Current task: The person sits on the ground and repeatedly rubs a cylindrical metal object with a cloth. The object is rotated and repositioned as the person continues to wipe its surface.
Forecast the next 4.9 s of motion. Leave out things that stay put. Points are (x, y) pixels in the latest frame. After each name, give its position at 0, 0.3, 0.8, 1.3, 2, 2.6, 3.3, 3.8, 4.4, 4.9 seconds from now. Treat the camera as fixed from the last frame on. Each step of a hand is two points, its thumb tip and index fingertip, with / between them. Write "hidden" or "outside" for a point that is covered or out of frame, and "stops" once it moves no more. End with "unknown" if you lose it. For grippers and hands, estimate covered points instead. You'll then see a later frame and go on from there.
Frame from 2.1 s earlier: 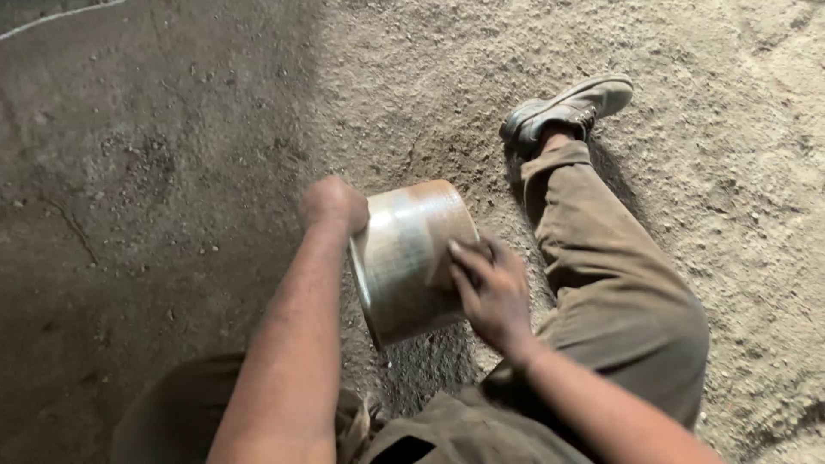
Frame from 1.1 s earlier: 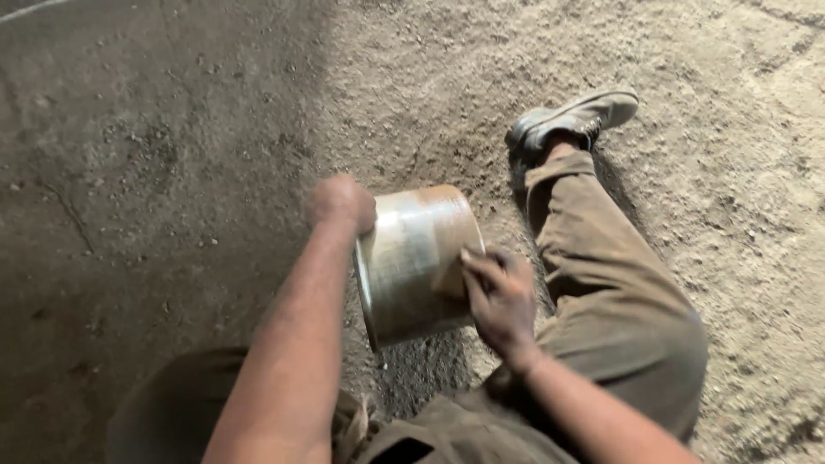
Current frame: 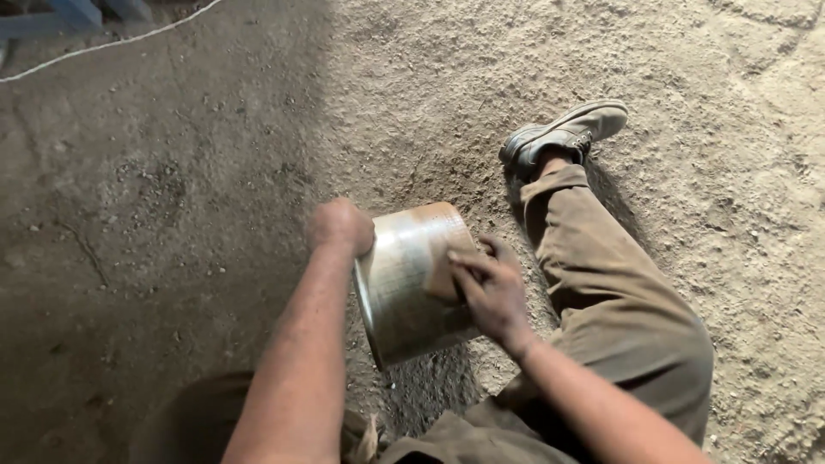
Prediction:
cylindrical metal pot: (418, 284) (415, 284) (415, 280) (414, 285) (416, 285) (421, 295) (411, 287) (397, 277) (387, 267) (403, 278)
brown sandpaper piece: (445, 277) (436, 257) (432, 246) (433, 258) (450, 287) (455, 251) (474, 246) (488, 229) (482, 237) (386, 189)
left hand: (368, 219)/(350, 223) (361, 217)/(349, 215) (357, 216)/(347, 221) (359, 216)/(348, 224) (361, 218)/(352, 221) (368, 222)/(355, 225) (361, 217)/(347, 220) (374, 207)/(352, 192) (355, 194)/(333, 189) (381, 201)/(377, 188)
right hand: (458, 275)/(457, 263) (447, 254)/(445, 239) (447, 242)/(446, 229) (448, 258)/(446, 243) (459, 285)/(458, 267) (468, 246)/(469, 233) (502, 227)/(496, 221) (507, 224)/(506, 220) (503, 227)/(494, 214) (421, 198)/(421, 175)

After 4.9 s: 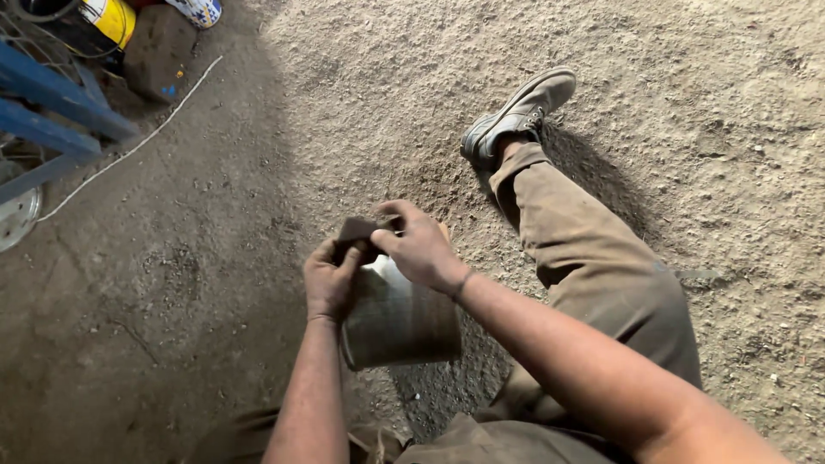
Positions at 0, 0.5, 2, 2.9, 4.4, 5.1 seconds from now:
cylindrical metal pot: (401, 305) (409, 297) (425, 316) (420, 300) (421, 294) (421, 293)
brown sandpaper piece: (357, 233) (364, 229) (360, 234) (364, 227) hidden (432, 268)
crumpled beige cloth: (375, 446) hidden (412, 250) (419, 227) (359, 269) (359, 269)
left hand: (360, 243)/(357, 231) (359, 232)/(359, 230) (360, 239)/(347, 250) (367, 234)/(354, 242) (368, 233)/(366, 239) (375, 249)/(341, 250)
right hand: (380, 236)/(381, 213) (388, 370)/(374, 344) (417, 228)/(423, 208) (433, 253)/(434, 232) (458, 237)/(455, 234) (427, 291)/(426, 247)

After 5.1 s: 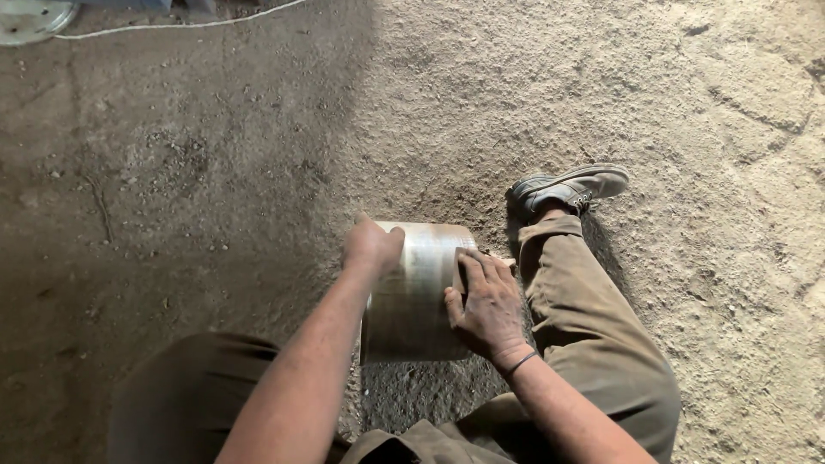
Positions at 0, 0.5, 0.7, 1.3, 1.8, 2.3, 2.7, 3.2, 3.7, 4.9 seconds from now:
brown sandpaper piece: (463, 273) (455, 270) (452, 250) hidden hidden hidden hidden hidden hidden hidden
left hand: (397, 232)/(356, 218) (397, 226)/(365, 226) (397, 224)/(375, 232) (395, 219)/(375, 229) (396, 219)/(374, 229) (395, 218)/(375, 227) (395, 220)/(376, 230) (398, 222)/(377, 230) (399, 224)/(375, 234) (395, 234)/(397, 241)
right hand: (450, 291)/(464, 252) (421, 304)/(452, 251) (418, 277)/(450, 230) (420, 328)/(458, 267) (422, 313)/(457, 254) (422, 291)/(456, 239) (418, 259)/(446, 218) (419, 260)/(445, 220) (422, 272)/(449, 226) (430, 261)/(452, 234)

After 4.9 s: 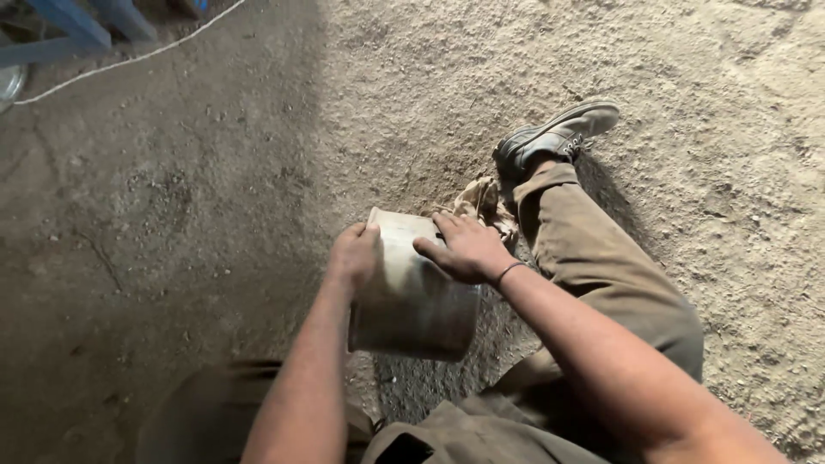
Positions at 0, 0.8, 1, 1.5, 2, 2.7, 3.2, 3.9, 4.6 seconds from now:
cylindrical metal pot: (415, 286) (419, 292) (422, 300) (434, 297) (424, 298) (426, 282) stops
brown sandpaper piece: hidden (425, 270) hidden hidden hidden (390, 265) (391, 281) (385, 257) (386, 260)
left hand: (376, 223)/(383, 229) (389, 234)/(395, 238) (387, 236)/(397, 238) (397, 237)/(410, 241) (384, 234)/(399, 237) (377, 233)/(395, 237) (377, 231)/(399, 231) (365, 227)/(381, 228) (365, 225)/(388, 223)
right hand: (412, 245)/(434, 211) (403, 353)/(418, 274) (399, 252)/(414, 221) (394, 247)/(412, 204) (384, 249)/(388, 219) (380, 327)/(386, 266) (372, 365)/(382, 282) (362, 336)/(369, 254) (372, 337)/(380, 257)

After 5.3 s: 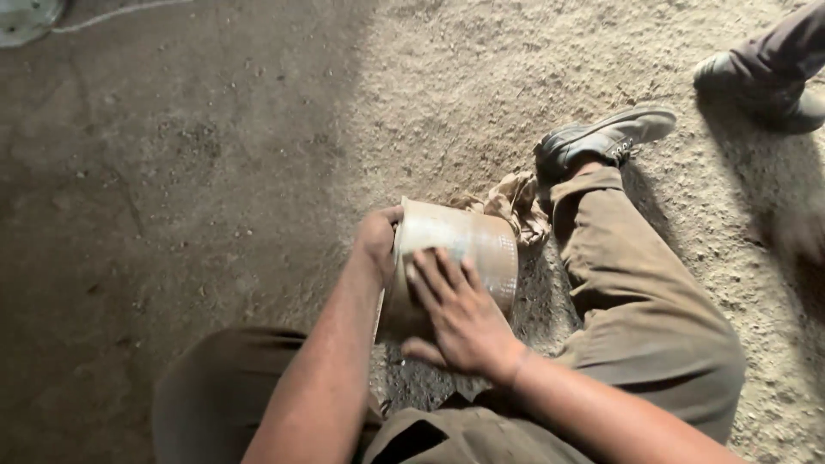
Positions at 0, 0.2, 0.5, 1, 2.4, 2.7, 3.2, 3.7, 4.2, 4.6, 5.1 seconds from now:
cylindrical metal pot: (449, 275) (447, 279) (444, 272) (444, 273) (443, 295) (440, 298) (445, 301) (446, 302) (444, 294) (444, 291) (447, 281)
left hand: (403, 211)/(426, 211) (404, 202)/(425, 207) (400, 206)/(423, 210) (415, 222)/(427, 219) (419, 217)/(426, 236) (420, 223)/(430, 230) (419, 217)/(423, 237) (414, 208)/(417, 231) (410, 215)/(418, 231) (405, 211)/(423, 222) (406, 209)/(424, 222)
right hand: (404, 343)/(418, 264) (388, 270)/(412, 200) (410, 344)/(423, 267) (419, 357)/(432, 280) (427, 286)/(460, 231) (435, 250)/(454, 220) (431, 241)/(435, 225) (437, 228)/(445, 232) (419, 282)/(433, 239) (411, 293)/(425, 240) (406, 345)/(423, 271)

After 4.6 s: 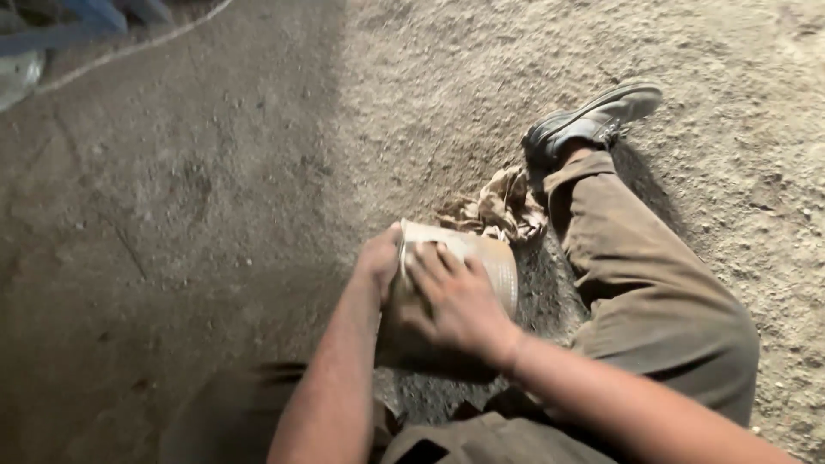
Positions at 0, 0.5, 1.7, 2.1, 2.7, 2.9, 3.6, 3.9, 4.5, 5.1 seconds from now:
brown sandpaper piece: hidden (426, 281) hidden hidden (408, 246) (410, 285) (411, 295) (410, 248) (443, 294) (445, 259)
left hand: (397, 224)/(416, 233) (399, 221)/(419, 231) (395, 224)/(415, 233) (399, 239)/(414, 231) (388, 220)/(408, 224) (392, 217)/(410, 224) (398, 224)/(406, 224) (394, 221)/(407, 225) (389, 222)/(393, 222) (387, 220)/(392, 221)
right hand: (407, 310)/(416, 254) (406, 364)/(415, 287) (386, 301)/(406, 241) (388, 250)/(404, 229) (388, 303)/(395, 245) (392, 365)/(398, 290) (396, 383)/(404, 304) (385, 327)/(401, 254) (429, 387)/(436, 304) (424, 335)/(442, 262)

